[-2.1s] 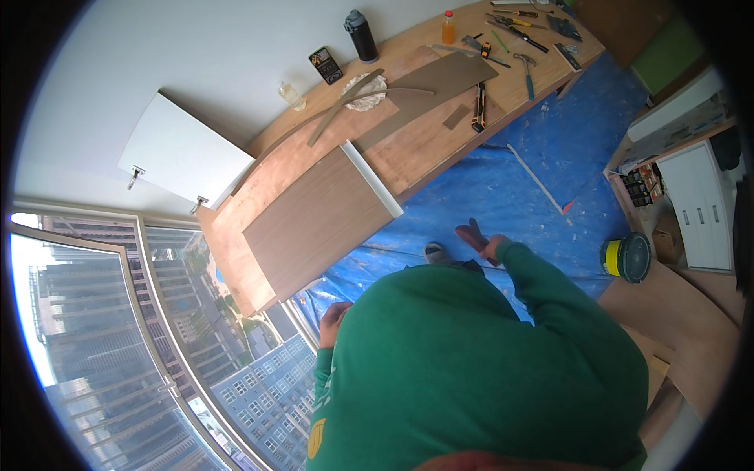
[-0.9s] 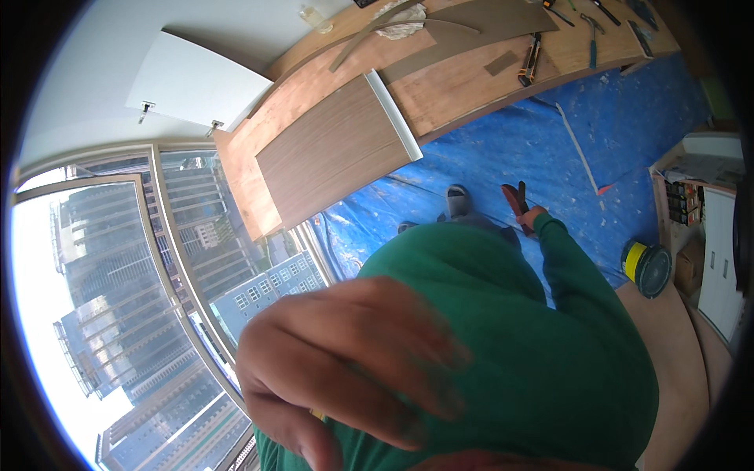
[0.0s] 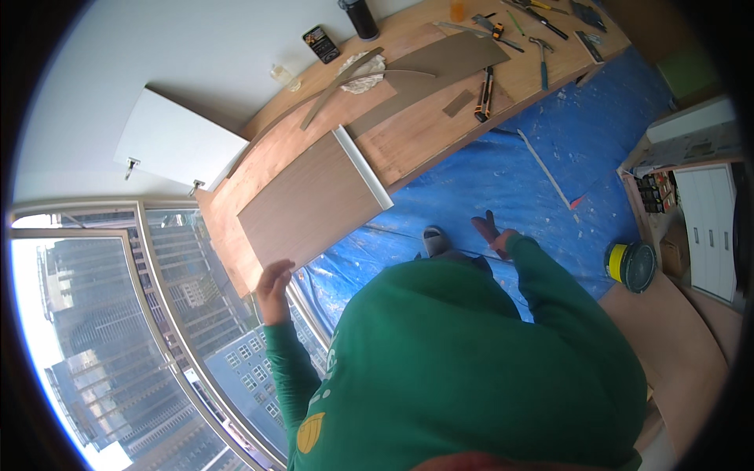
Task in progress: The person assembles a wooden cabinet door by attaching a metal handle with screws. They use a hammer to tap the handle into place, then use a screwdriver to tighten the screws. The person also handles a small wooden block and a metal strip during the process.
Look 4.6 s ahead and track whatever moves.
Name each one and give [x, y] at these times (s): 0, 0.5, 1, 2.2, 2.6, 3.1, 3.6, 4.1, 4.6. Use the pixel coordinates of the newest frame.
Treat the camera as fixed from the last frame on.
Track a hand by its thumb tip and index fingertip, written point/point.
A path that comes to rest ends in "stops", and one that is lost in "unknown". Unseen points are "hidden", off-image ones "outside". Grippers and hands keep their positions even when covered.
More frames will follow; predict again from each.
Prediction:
reddish-brown wooden hand plane: [490, 234] [485, 228] [487, 222] [314, 271] [299, 278] [307, 267] [313, 263] [321, 259] [344, 244]
left hand: [283, 276]/[287, 267] [324, 328]/[323, 326] [333, 325]/[334, 325] [280, 221]/[268, 210] unknown
right hand: [490, 247]/[502, 244] [483, 240]/[495, 237] [485, 229]/[497, 231] [326, 275]/[313, 258] [308, 281]/[297, 268] [319, 271]/[305, 259] [326, 266]/[312, 253] [336, 262]/[321, 247] [359, 247]/[342, 231]

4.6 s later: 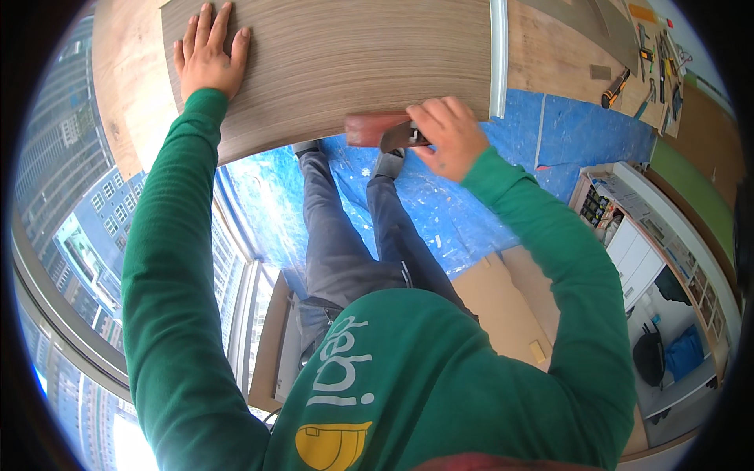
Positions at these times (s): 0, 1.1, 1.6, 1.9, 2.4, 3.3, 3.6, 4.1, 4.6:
reddish-brown wooden hand plane: [397, 131] [257, 168] [300, 137] [403, 117] [293, 155] [384, 136] [446, 128] [533, 151] [257, 170]
right hand: [419, 147]/[413, 110] [275, 170]/[267, 155] [327, 147]/[313, 121] [414, 142]/[408, 101] [317, 158]/[301, 138] [407, 151]/[393, 115] [467, 145]/[457, 109] [533, 166]/[542, 137] [279, 187]/[260, 154]

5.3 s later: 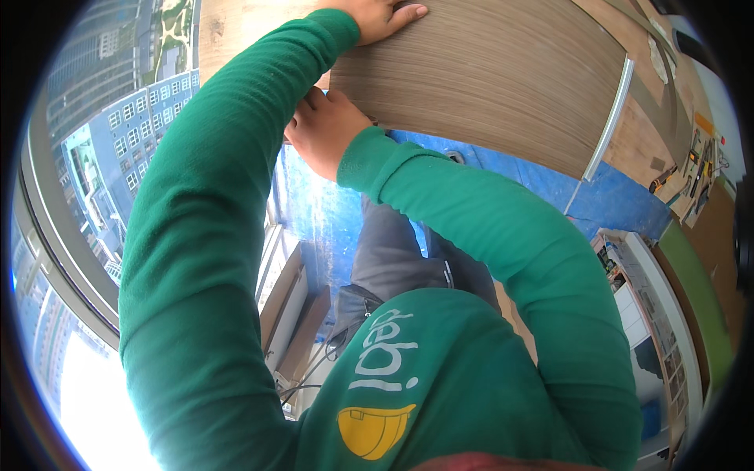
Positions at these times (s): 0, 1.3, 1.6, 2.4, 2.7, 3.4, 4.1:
reddish-brown wooden hand plane: [290, 127] [491, 152] [538, 166] [470, 167] [302, 134] [285, 133] [368, 132]
right hand: [299, 136]/[296, 116] [501, 174]/[508, 142] [543, 186]/[554, 157] [479, 191]/[488, 152] [329, 146]/[323, 122] [295, 138]/[293, 117] [393, 149]/[390, 129]

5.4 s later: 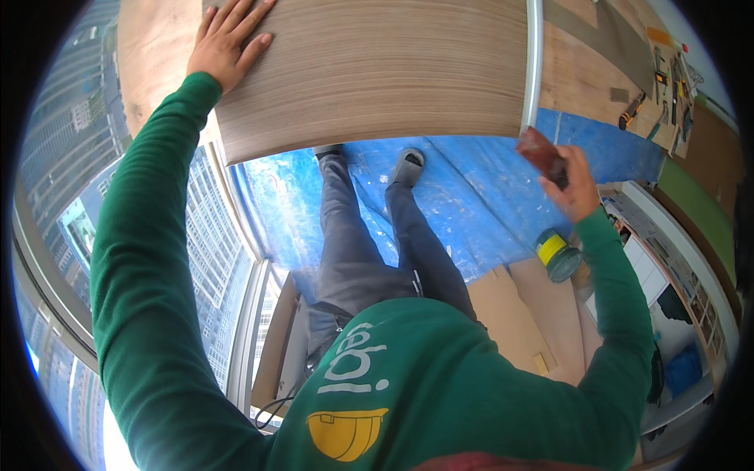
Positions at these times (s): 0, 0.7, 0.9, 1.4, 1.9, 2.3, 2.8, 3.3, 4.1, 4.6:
reddish-brown wooden hand plane: [547, 159] [208, 183] [208, 180] [213, 180] [358, 145] [485, 141] [521, 152] [209, 191] [204, 181] [198, 188]
right hand: [546, 180]/[557, 148] [218, 189]/[213, 173] [213, 188]/[209, 171] [239, 183]/[227, 165] [384, 165]/[372, 132] [500, 161]/[498, 126] [523, 172]/[531, 136] [231, 192]/[223, 174] [223, 178]/[212, 163] [208, 187]/[206, 170]

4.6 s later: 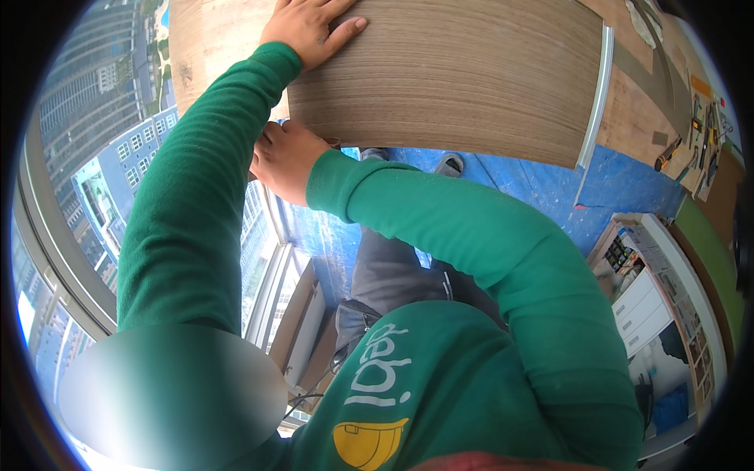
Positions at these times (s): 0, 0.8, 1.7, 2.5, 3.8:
reddish-brown wooden hand plane: [253, 168] [385, 150] [632, 225] [621, 288] [612, 352]
right hand: [265, 168]/[264, 150] [410, 170]/[403, 139] [624, 238]/[638, 218] [634, 298]/[619, 275] [605, 353]/[599, 349]

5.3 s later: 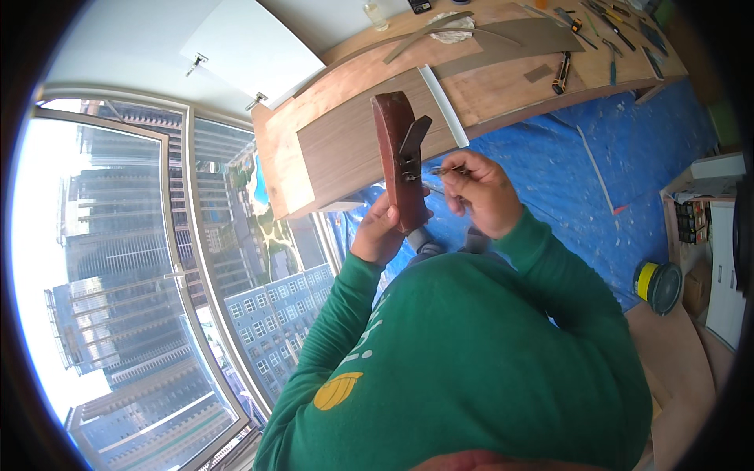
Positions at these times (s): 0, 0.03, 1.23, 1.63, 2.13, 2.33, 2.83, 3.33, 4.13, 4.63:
reddish-brown wooden hand plane: [401, 162] [397, 164] [380, 208] [410, 193] [425, 174] [471, 190] [532, 257] [538, 266] [527, 258] [523, 258]
left hand: [393, 210]/[414, 181] [390, 210]/[411, 181] [391, 238]/[404, 220] [414, 230]/[411, 206] [377, 207]/[372, 200] [337, 210]/[336, 212] [334, 210]/[332, 208] [333, 206]/[337, 216] [333, 211]/[328, 186] [333, 211]/[329, 187]
right hand: [442, 179]/[439, 174] [453, 175]/[450, 169] [441, 195]/[448, 198] [418, 208]/[418, 211] [424, 186]/[427, 184] [470, 202]/[475, 196] [529, 273]/[546, 275] [532, 281]/[549, 285] [522, 272]/[539, 278] [516, 268]/[532, 274]

